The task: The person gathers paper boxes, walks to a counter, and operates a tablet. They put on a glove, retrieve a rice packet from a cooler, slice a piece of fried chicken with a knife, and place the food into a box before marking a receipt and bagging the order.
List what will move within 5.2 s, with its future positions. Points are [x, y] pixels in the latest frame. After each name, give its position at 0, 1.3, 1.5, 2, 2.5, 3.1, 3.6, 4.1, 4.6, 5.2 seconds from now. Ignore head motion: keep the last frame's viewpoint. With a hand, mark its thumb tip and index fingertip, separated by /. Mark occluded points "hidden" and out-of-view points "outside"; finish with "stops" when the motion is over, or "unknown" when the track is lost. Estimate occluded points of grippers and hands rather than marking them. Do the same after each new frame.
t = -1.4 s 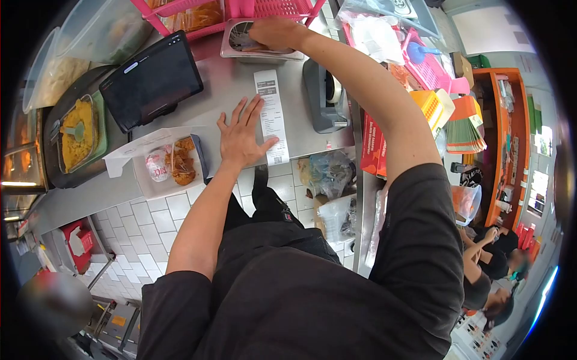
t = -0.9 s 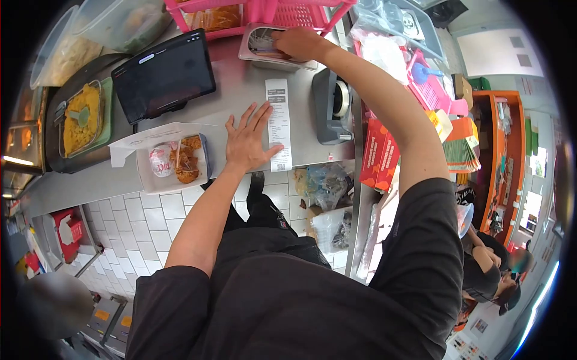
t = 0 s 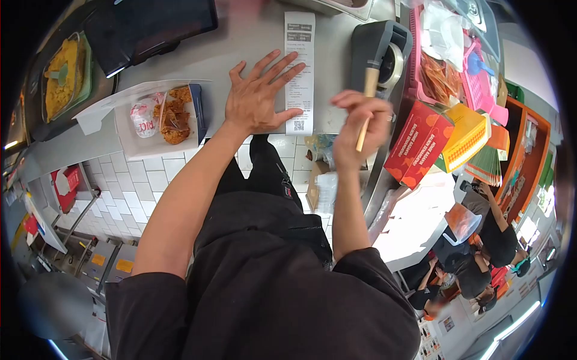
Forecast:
long white paper receipt: [299, 74] [299, 74] [299, 74] [299, 74] [299, 74] [329, 76] stops
tan pen: [367, 106] [321, 112] [335, 105] [320, 109] [424, 67] [404, 38] stops
orange and blue Mang Katsu food box: [159, 117] [159, 117] [159, 117] [159, 117] [159, 117] [159, 117] [159, 117] [159, 117] [157, 121] [154, 130]
gray tape dispenser: [379, 63] [379, 63] [379, 63] [379, 63] [379, 63] [383, 66] [371, 74] stops
left hand: [301, 112]/[305, 68] [293, 110]/[299, 61] [297, 111]/[296, 58] unknown
right hand: [357, 112]/[359, 101] [303, 100]/[308, 97] [318, 91]/[323, 90] [310, 93]/[316, 92] [439, 90]/[437, 91] [368, 103]/[408, 98] [237, 126]/[240, 118] [206, 87]/[236, 59] [193, 133]/[194, 105] [176, 156]/[178, 109]

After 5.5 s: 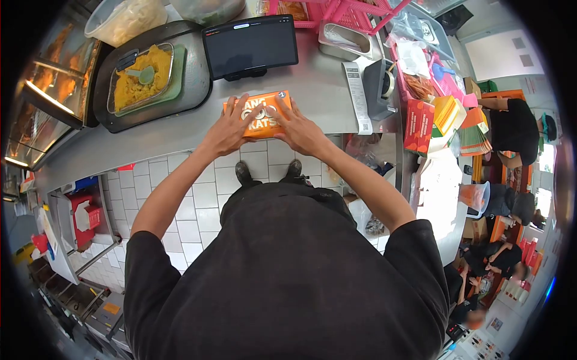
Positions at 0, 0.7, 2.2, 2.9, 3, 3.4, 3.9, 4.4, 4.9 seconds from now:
long white paper receipt: [357, 97] [357, 97] hidden [299, 163] [301, 186] [354, 126] [354, 96] stops
orange and blue Mang Katsu food box: [258, 117] [272, 106] [291, 98] [259, 95] stops
stack of flat white unfolded boxes: [439, 189] [439, 189] [439, 189] [439, 189] [439, 189] [439, 189] [439, 189] [439, 189] [437, 202]
left hand: [253, 132]/[263, 105] [280, 128]/[277, 100] [291, 114]/[290, 87] [261, 110]/[255, 79] [280, 124]/[282, 96] [365, 99]/[367, 102] [355, 117]/[354, 91] [349, 120]/[348, 86] [428, 164]/[420, 158]
right hand: [274, 129]/[270, 102] [398, 99]/[399, 104] [322, 159]/[324, 166] [306, 157]/[304, 160] [311, 177]/[308, 180] [360, 147]/[353, 151] [379, 108]/[403, 107] [391, 140]/[405, 139] [431, 231]/[425, 240]

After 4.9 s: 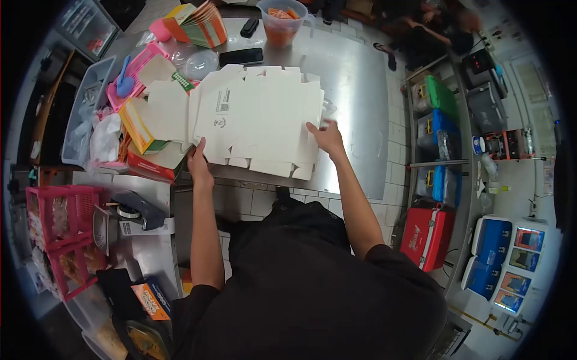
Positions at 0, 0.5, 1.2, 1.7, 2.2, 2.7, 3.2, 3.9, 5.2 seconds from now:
stack of flat white unfolded boxes: [259, 119] [256, 119] [362, 99] [359, 82] [364, 82] stops
clear plastic bag: hidden hidden hidden hidden [271, 133] [277, 123] [369, 124] [309, 217] [178, 351]
left hand: [201, 142]/[200, 142] [217, 143]/[208, 143] [335, 64]/[323, 62] [262, 146]/[264, 135] [258, 162]/[260, 159] [256, 142]/[258, 126] [266, 150]/[268, 116] [240, 243]/[258, 241] [178, 358]/[169, 350]
right hand: [307, 123]/[324, 123] [304, 95]/[303, 87] [402, 129]/[393, 120] [374, 114]/[374, 116] [268, 147]/[265, 142] [262, 140]/[265, 138] [434, 108]/[416, 104] [401, 180]/[398, 173] outside/[162, 358]

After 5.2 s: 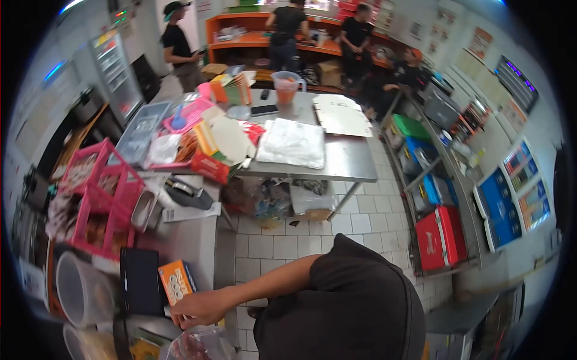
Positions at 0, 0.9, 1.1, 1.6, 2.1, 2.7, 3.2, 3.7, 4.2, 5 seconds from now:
orange and blue Mang Katsu food box: [179, 284] [179, 284] [179, 284] [179, 284] [179, 284] [179, 284] [179, 284] [179, 284] [183, 288] [225, 294]
clear plastic bag: [200, 345] outside outside [200, 355] [185, 322] [257, 286] [243, 260] [242, 300] [206, 342] [193, 320]
left hand: [198, 353]/[187, 346] outside outside outside [179, 338]/[170, 338] [236, 282]/[233, 274] [179, 287]/[176, 279] [219, 328]/[220, 329] [205, 344]/[206, 342] [210, 312]/[212, 301]
right hand: [185, 327]/[181, 322] [147, 284]/[136, 280] [159, 279]/[153, 276] [181, 325]/[178, 321] [167, 285]/[174, 277] [321, 218]/[311, 189] [299, 219]/[294, 200] [231, 254]/[223, 245] [198, 290]/[172, 294] [216, 295]/[191, 281]

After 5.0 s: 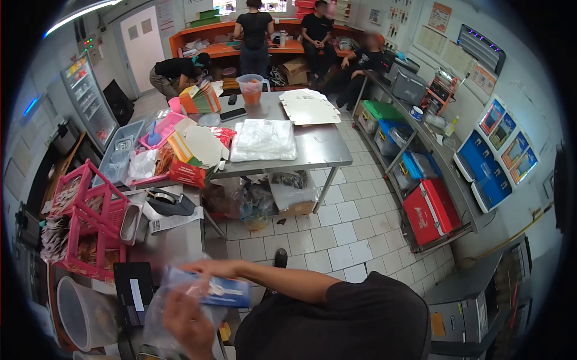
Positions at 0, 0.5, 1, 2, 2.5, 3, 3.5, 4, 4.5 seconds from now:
orange and blue Mang Katsu food box: [215, 289] [204, 260] [177, 313] stops
clear plastic bag: [180, 310] [209, 287] [165, 331] [164, 326] [156, 328] [157, 313] [168, 326] [153, 323] [161, 346]
left hand: [196, 301]/[196, 288] [231, 336]/[231, 332] [179, 353]/[174, 352] [178, 356]/[163, 358] outside outside/[154, 358] outside outside outside
right hand: [203, 289]/[179, 280] [200, 242]/[195, 259] [194, 302]/[185, 290] [131, 285]/[127, 284] [127, 264]/[117, 267] [128, 261]/[128, 246] [125, 163]/[124, 160] [167, 337]/[167, 342] [150, 293]/[142, 290]

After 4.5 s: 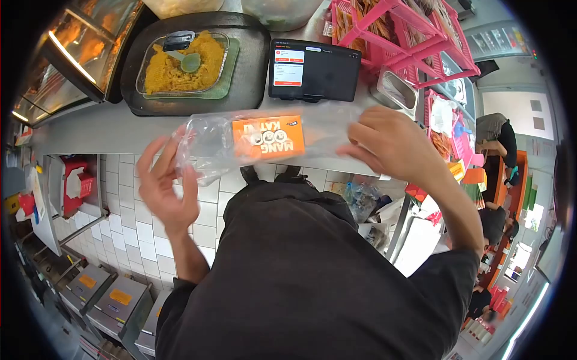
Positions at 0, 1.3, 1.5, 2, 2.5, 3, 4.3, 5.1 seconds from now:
orange and blue Mang Katsu food box: [268, 138] [273, 146] [272, 157] [263, 138] [257, 144] [276, 148] [312, 150] [314, 131]
clear plastic bag: [266, 139] [259, 141] [250, 147] [246, 129] [245, 139] [278, 146] [304, 150] [299, 129]
left hand: [176, 174]/[148, 145] [246, 116]/[254, 120] [252, 115]/[262, 121] [228, 145]/[230, 125] [233, 138]/[229, 125] [280, 146]/[279, 139] [307, 160]/[307, 153] [307, 136]/[306, 136]
right hand: [352, 153]/[355, 134] [293, 155]/[272, 163] [282, 175]/[294, 147] [276, 158]/[281, 132] [290, 123]/[291, 95] [365, 87]/[370, 78] [316, 102]/[300, 84] [329, 139]/[329, 137]

